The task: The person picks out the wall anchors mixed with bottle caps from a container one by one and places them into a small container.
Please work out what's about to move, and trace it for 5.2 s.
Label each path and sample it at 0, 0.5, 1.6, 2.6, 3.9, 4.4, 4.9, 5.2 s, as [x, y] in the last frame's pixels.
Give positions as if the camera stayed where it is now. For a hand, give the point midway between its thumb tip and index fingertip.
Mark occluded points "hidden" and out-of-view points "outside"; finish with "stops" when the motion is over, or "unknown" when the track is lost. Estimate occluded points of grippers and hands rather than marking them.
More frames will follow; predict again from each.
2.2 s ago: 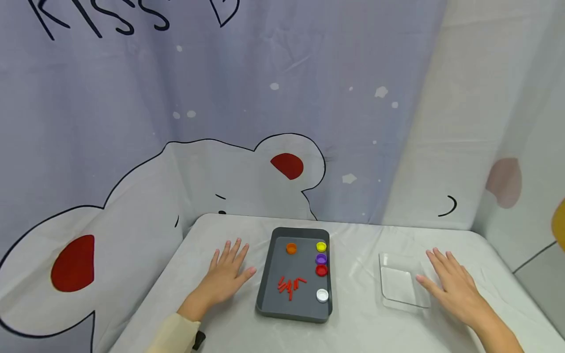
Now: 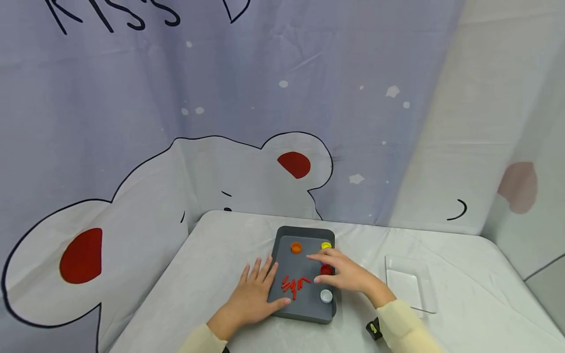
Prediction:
red wall anchor: [305, 280] [305, 280] [305, 280] [307, 278] [317, 257] [347, 262] [383, 263] [400, 264]
right hand: [308, 267] [302, 273] [303, 279] [304, 279] [313, 258] [345, 262] [380, 265] [395, 265]

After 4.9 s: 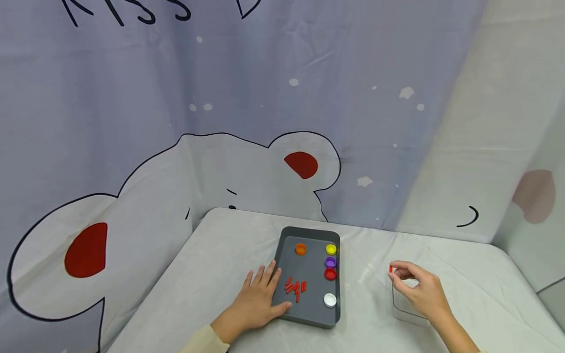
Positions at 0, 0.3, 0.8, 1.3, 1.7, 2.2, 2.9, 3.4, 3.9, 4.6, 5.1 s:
red wall anchor: [390, 269] [409, 270] [423, 270] [411, 288] stops
right hand: [387, 270] [402, 271] [417, 270] [418, 268] [404, 271] [375, 275] [337, 273] [319, 273] [304, 276] [298, 285] [298, 286]

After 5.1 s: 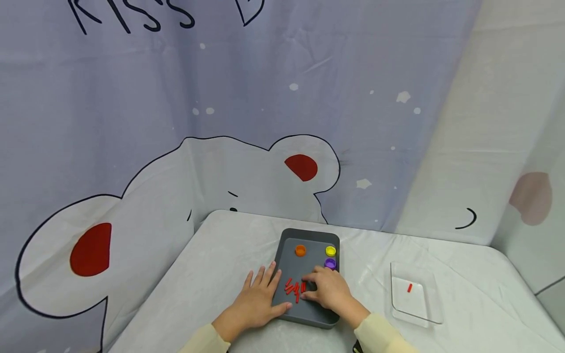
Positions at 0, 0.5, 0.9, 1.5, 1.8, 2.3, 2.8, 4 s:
red wall anchor: [305, 287] [305, 287] [306, 286] [310, 275] [321, 267] [349, 264] [375, 268] [424, 279]
right hand: [298, 286] [299, 287] [300, 287] [306, 276] [316, 268] [342, 265] [368, 268] [416, 277]

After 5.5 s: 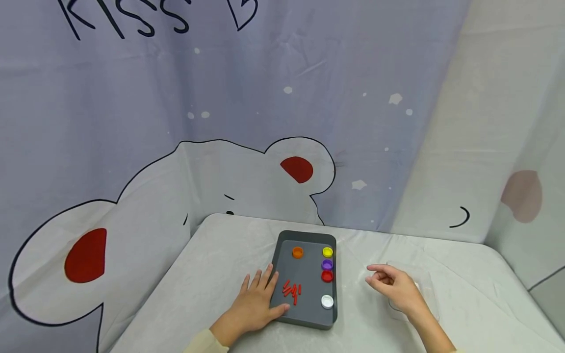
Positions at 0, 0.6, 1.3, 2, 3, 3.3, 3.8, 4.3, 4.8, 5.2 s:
red wall anchor: [299, 290] [299, 290] [299, 290] [299, 290] [300, 289] [300, 289] [302, 288] [308, 274] [327, 267] [344, 268]
right hand: [362, 272] [332, 273] [309, 278] [296, 284] [295, 289] [295, 290] [299, 288] [304, 275] [323, 268] [339, 269]

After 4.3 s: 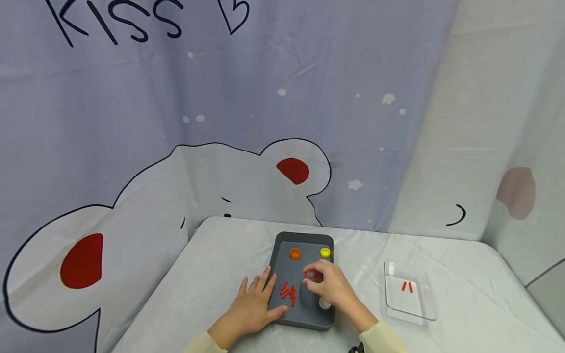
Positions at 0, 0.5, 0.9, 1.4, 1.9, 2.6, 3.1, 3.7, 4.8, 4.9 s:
red wall anchor: [305, 275] [323, 268] [341, 268] [370, 270] [391, 269] [394, 282] stops
right hand: [301, 276] [320, 268] [336, 269] [364, 269] [384, 268] [390, 266] [369, 264] [331, 272] [290, 291] [290, 292]

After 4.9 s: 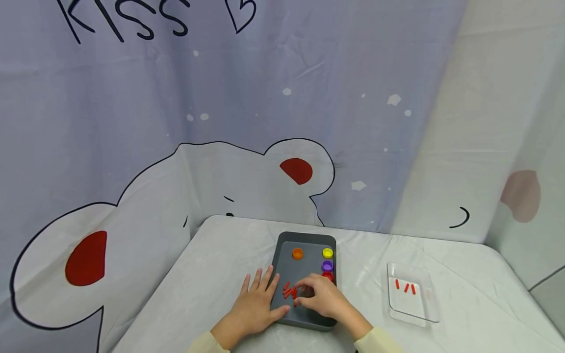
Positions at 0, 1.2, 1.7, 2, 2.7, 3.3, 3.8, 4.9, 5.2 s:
red wall anchor: [295, 304] [295, 304] [296, 300] [297, 299] [300, 285] [318, 275] [338, 272] [396, 272] [403, 273]
right hand: [292, 292] [292, 302] [293, 300] [294, 300] [297, 286] [315, 277] [334, 274] [390, 273] [397, 274]

